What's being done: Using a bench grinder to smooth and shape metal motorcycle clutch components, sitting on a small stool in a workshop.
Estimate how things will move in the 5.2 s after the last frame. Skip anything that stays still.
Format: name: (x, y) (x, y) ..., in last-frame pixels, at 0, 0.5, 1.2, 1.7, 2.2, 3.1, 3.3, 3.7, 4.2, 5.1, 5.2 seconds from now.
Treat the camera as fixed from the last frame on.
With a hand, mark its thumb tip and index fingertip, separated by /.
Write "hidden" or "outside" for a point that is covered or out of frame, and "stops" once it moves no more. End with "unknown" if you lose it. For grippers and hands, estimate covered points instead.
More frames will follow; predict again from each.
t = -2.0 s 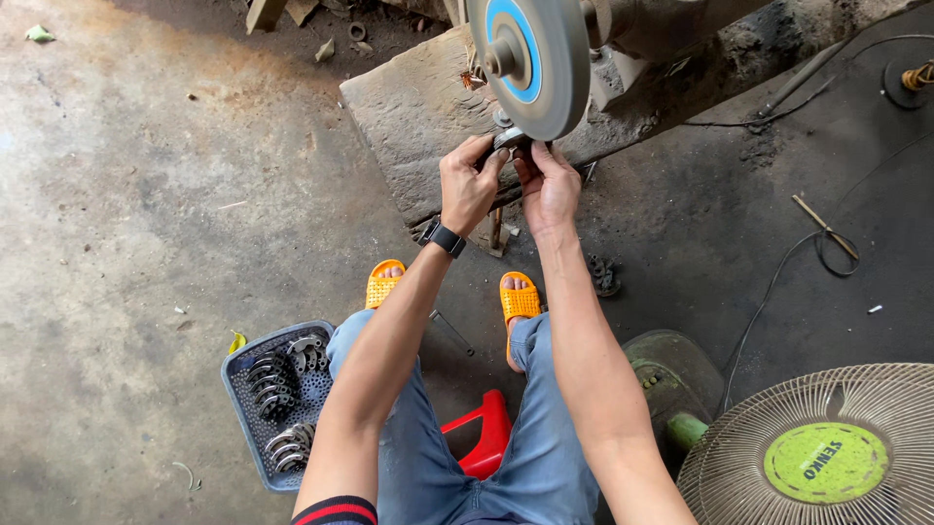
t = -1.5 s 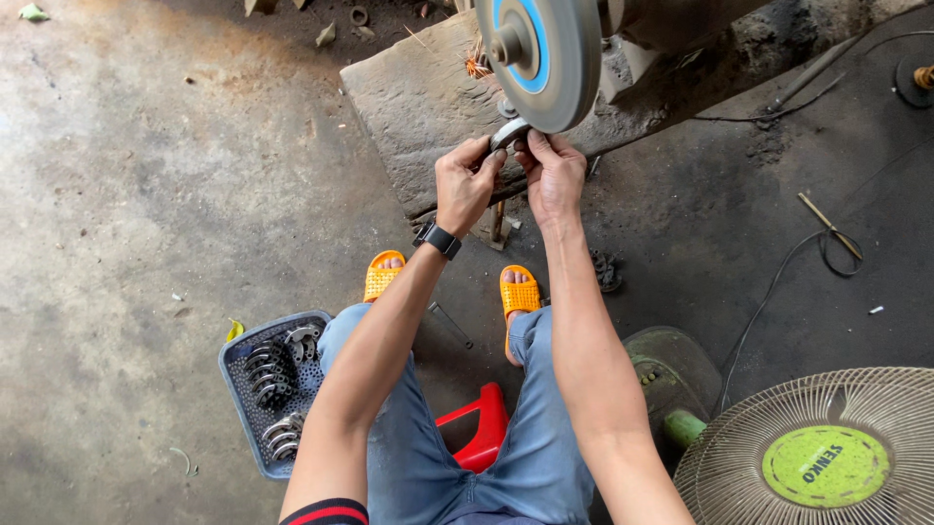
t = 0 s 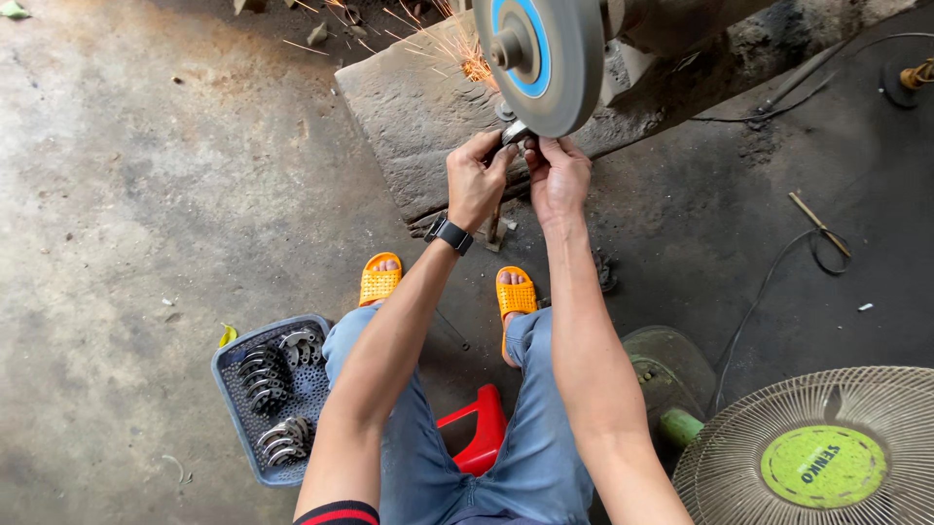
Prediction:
curved metal clutch shoe: (514, 134) (509, 138) (519, 137) (520, 134) (498, 141) (512, 134) (495, 130) (508, 139) stops
left hand: (515, 147)/(514, 137) (496, 163)/(494, 152) (514, 156)/(514, 153) (519, 152)/(517, 148) (485, 165)/(481, 154) (505, 158)/(506, 143) (483, 160)/(484, 143) (496, 166)/(498, 148) (489, 163)/(492, 146) (486, 168)/(487, 152) (496, 168)/(498, 152)
right hand: (543, 127)/(541, 126) (524, 140)/(523, 137) (543, 134)/(539, 134) (547, 133)/(545, 134) (513, 144)/(511, 142) (530, 129)/(527, 132) (505, 126)/(501, 127) (527, 138)/(524, 141) (522, 136)/(517, 141) (516, 144)/(513, 142) (525, 141)/(522, 139)

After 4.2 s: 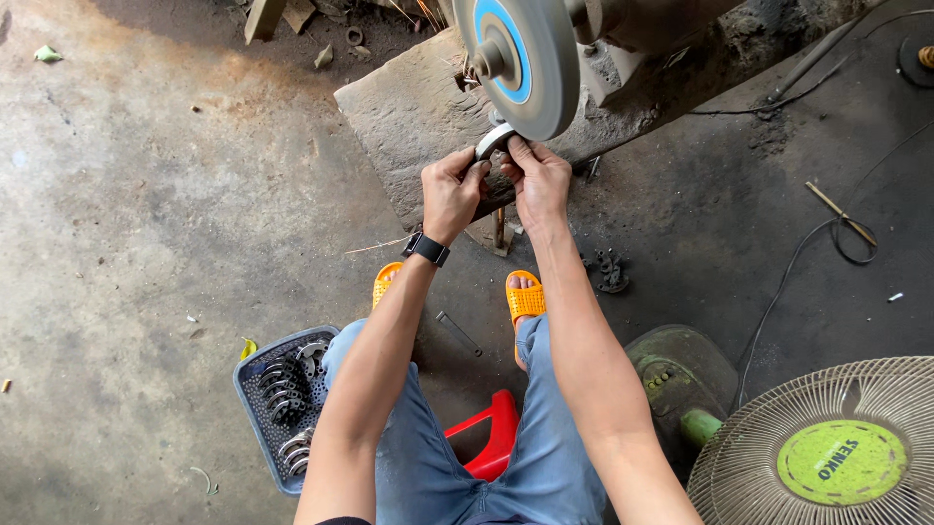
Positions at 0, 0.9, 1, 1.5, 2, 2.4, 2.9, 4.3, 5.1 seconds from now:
curved metal clutch shoe: (493, 139) (495, 141) (498, 139) (498, 134) (492, 130) (493, 136) (499, 133) (518, 141) (482, 150)
left hand: (482, 165)/(484, 148) (479, 170)/(479, 154) (488, 169)/(489, 153) (488, 162)/(490, 147) (487, 152)/(486, 138) (480, 162)/(479, 150) (497, 157)/(495, 149) (517, 157)/(517, 146) (468, 173)/(463, 154)
right hand: (511, 137)/(508, 141) (506, 145)/(505, 143) (515, 142)/(513, 140) (516, 136)/(513, 139) (516, 129)/(514, 134) (510, 139)/(508, 140) (526, 137)/(524, 139) (550, 131)/(547, 133) (498, 152)/(496, 148)

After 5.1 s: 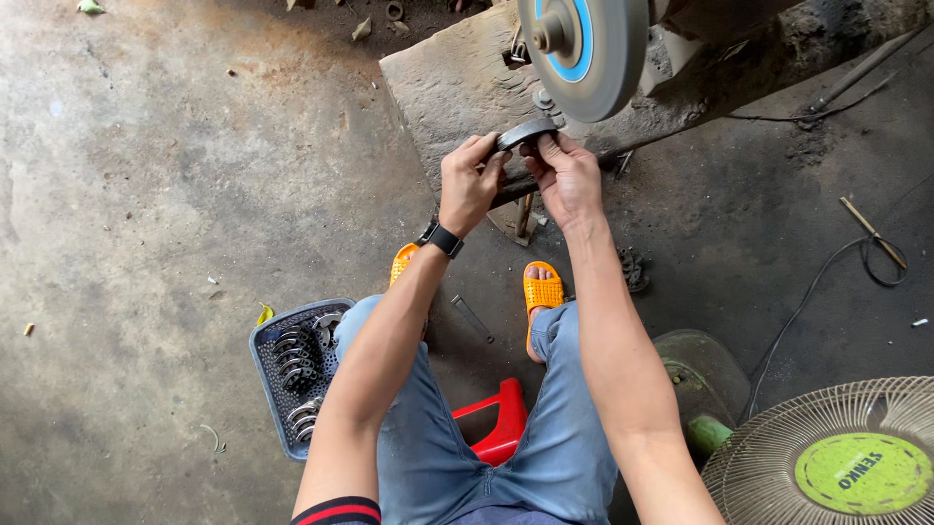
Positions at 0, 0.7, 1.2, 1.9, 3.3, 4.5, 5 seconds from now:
curved metal clutch shoe: (525, 131) (590, 128) (559, 130) (548, 139) (545, 144) (300, 387) (300, 379)
left hand: (509, 154)/(506, 134) (572, 136)/(575, 137) (547, 144)/(552, 141) (531, 162)/(527, 147) (522, 172)/(521, 156) (339, 420)/(328, 421) (327, 376)/(318, 381)
right hand: (541, 134)/(539, 131) (606, 138)/(601, 141) (582, 126)/(579, 128) (563, 139)/(561, 133) (557, 145)/(557, 142) (566, 313)/(562, 307) (596, 263)/(592, 264)

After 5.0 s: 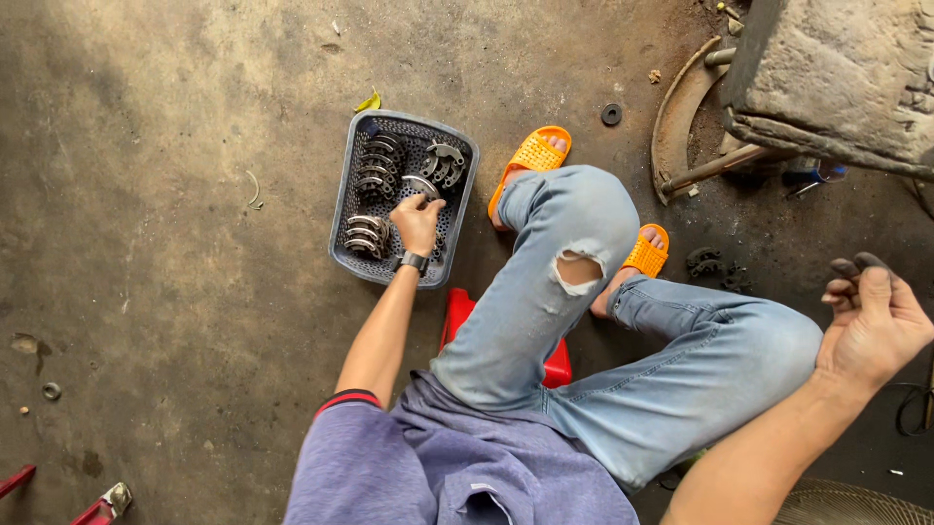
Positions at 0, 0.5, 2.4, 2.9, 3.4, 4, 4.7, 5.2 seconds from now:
curved metal clutch shoe: (420, 185) (444, 162) hidden hidden hidden hidden hidden hidden
curved metal clutch shoe: hidden hidden hidden hidden (817, 319) outside outside outside
left hand: (447, 199)/(435, 199) (466, 175)/(444, 186) unknown
right hand: (872, 269)/(860, 268) (854, 262)/(843, 263) (734, 302)/(728, 307) (754, 290)/(752, 303) (813, 309)/(804, 315) outside outside outside

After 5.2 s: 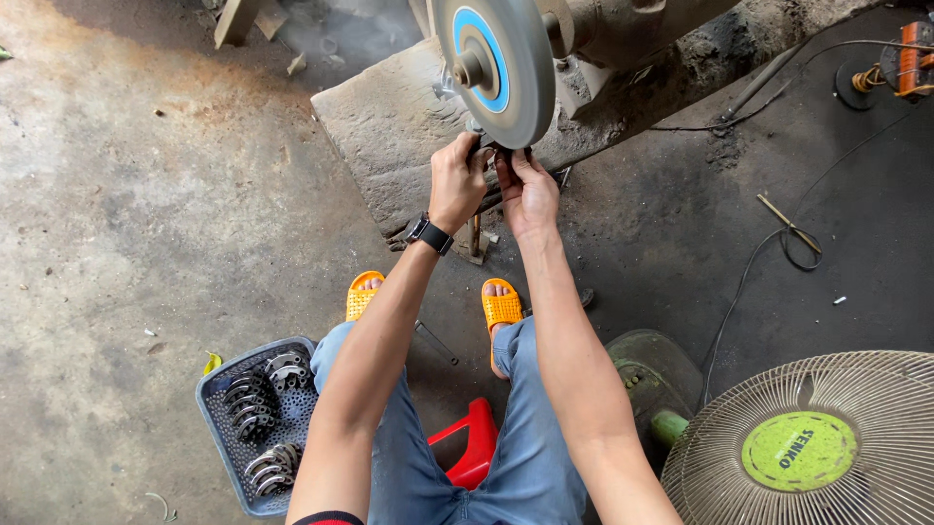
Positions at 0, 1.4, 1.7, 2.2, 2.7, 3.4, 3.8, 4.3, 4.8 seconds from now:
curved metal clutch shoe: (496, 146) (488, 148) (486, 151) (482, 146) (479, 148) (480, 146) (490, 145) (456, 154) (478, 149)
left hand: (490, 150)/(484, 152) (489, 158)/(485, 159) (485, 164)/(481, 167) (483, 159)/(480, 156) (472, 168)/(472, 161) (479, 163)/(475, 160) (492, 156)/(490, 151) (444, 180)/(438, 166) (475, 174)/(474, 168)
right hand: (518, 148)/(516, 147) (513, 144)/(514, 142) (511, 146)/(511, 144) (508, 144)/(507, 138) (500, 149)/(500, 146) (502, 141)/(499, 139) (518, 142)/(516, 141) (465, 158)/(464, 154) (493, 146)/(490, 147)

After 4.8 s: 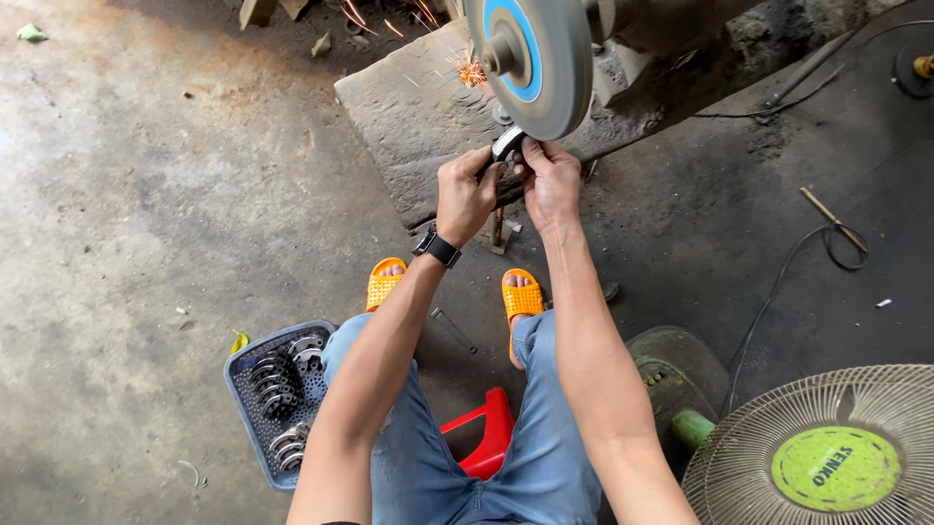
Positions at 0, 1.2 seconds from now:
left hand: (504, 167)/(503, 161) (487, 157)/(483, 151)

